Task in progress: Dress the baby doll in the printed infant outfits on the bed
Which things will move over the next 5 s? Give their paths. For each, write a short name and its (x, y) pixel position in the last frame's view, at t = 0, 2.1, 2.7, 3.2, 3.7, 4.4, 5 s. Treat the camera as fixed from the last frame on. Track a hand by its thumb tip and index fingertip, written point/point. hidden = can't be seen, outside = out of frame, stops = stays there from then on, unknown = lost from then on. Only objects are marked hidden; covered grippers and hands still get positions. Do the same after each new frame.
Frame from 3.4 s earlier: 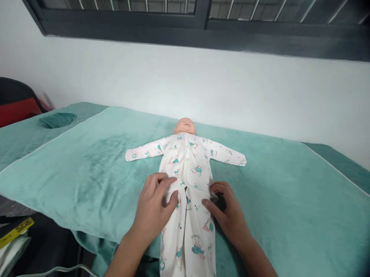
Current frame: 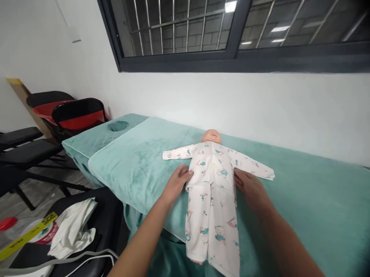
bundle of cream baby clothes: (73, 228) hidden hidden (245, 155) (344, 202) (294, 190) (294, 190)

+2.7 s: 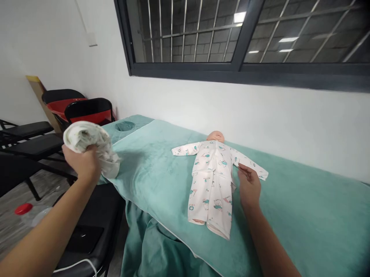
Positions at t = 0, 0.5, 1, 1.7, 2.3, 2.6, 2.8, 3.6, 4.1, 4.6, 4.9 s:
bundle of cream baby clothes: hidden (237, 160) (323, 210) (306, 218) stops
right hand: (238, 170)/(240, 165) (236, 170)/(240, 142) (316, 193)/(320, 179) (218, 144)/(220, 146) (224, 143)/(224, 148) (226, 148)/(225, 153) (216, 150)/(219, 154) (221, 152)/(221, 154) (219, 151)/(219, 153) (222, 151)/(222, 152) (227, 150)/(228, 152)

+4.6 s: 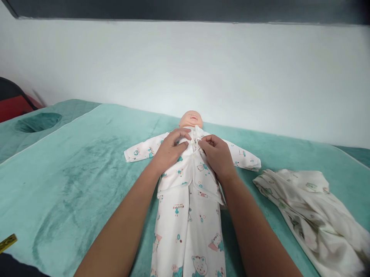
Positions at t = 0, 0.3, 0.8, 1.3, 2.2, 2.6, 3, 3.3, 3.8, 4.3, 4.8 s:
left hand: (187, 144)/(193, 141) (192, 156)/(198, 153) (194, 154)/(192, 159) (194, 153)/(192, 158) (194, 154)/(194, 159) (195, 154)/(194, 159) (194, 153)/(193, 158) (190, 145)/(188, 151) (132, 139)/(134, 137) (132, 148)/(130, 150) (130, 157)/(137, 151)
right hand: (201, 143)/(201, 146) (209, 142)/(210, 144) (196, 162)/(208, 168) (199, 159)/(202, 166) (197, 149)/(198, 154) (197, 149)/(198, 153) (197, 148)/(199, 153) (203, 144)/(204, 150) (258, 159)/(257, 161) (264, 172)/(265, 167) (229, 180)/(230, 159)

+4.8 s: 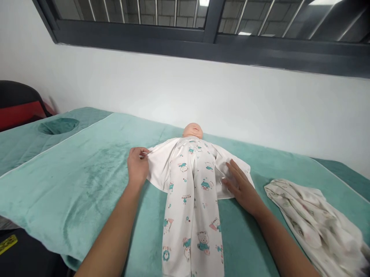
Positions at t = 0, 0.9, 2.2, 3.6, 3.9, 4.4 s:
baby doll: (193, 132) (193, 132) (191, 132) (211, 131) (214, 131) (202, 136)
white printed baby shirt: (194, 165) (193, 164) (187, 163) (185, 168) (186, 169) (178, 166)
left hand: (143, 159)/(149, 153) (162, 142)/(162, 145) (162, 142)/(163, 147) (147, 150)/(150, 149) (147, 150)/(150, 149) (148, 140)/(152, 142)
right hand: (224, 180)/(225, 164) (222, 177)/(222, 165) (168, 150)/(167, 149) (186, 138)/(183, 135) (191, 136)/(188, 133) (175, 144)/(173, 141)

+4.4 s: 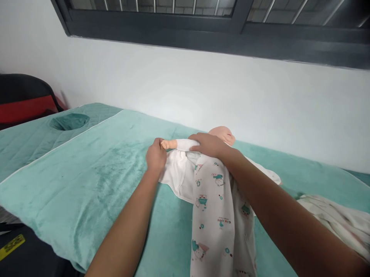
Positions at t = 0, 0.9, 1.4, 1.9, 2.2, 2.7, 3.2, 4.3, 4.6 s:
baby doll: (221, 139) (216, 140) (217, 140) (217, 139) (217, 139) (217, 139) (215, 140) (202, 129) (208, 134)
white printed baby shirt: (194, 172) (206, 173) (211, 174) (216, 175) (216, 175) (217, 175) (230, 176) (234, 179) (230, 179)
left hand: (162, 142)/(166, 144) (161, 144)/(161, 149) (161, 145)/(161, 152) (160, 146)/(161, 152) (160, 147)/(161, 153) (165, 148)/(165, 146) (243, 170)/(237, 162) (224, 145)/(225, 139) (230, 150)/(232, 144)
right hand: (192, 148)/(189, 144) (187, 154)/(186, 149) (237, 156)/(229, 149) (240, 162)/(233, 152) (250, 163)/(242, 155) (251, 162)/(248, 162) (251, 160)/(247, 160) (259, 164)/(257, 157) unknown

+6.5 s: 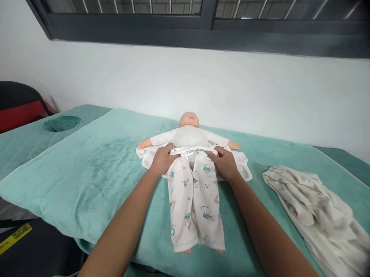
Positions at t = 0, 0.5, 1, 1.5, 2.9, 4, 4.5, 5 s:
white printed baby pants: (195, 197) (195, 204) (196, 204) (194, 209) (199, 215) hidden hidden hidden
left hand: (178, 154)/(174, 155) (182, 168)/(174, 165) (179, 164)/(173, 166) (182, 182)/(172, 183) (192, 236)/(185, 199) outside/(193, 224) (200, 164)/(185, 163) (148, 74)/(121, 66)
right hand: (206, 152)/(214, 158) (204, 167)/(211, 170) (204, 166)/(209, 169) (204, 175)/(214, 181) (207, 237)/(214, 207) (225, 197)/(243, 197) (250, 108)/(248, 133) unknown

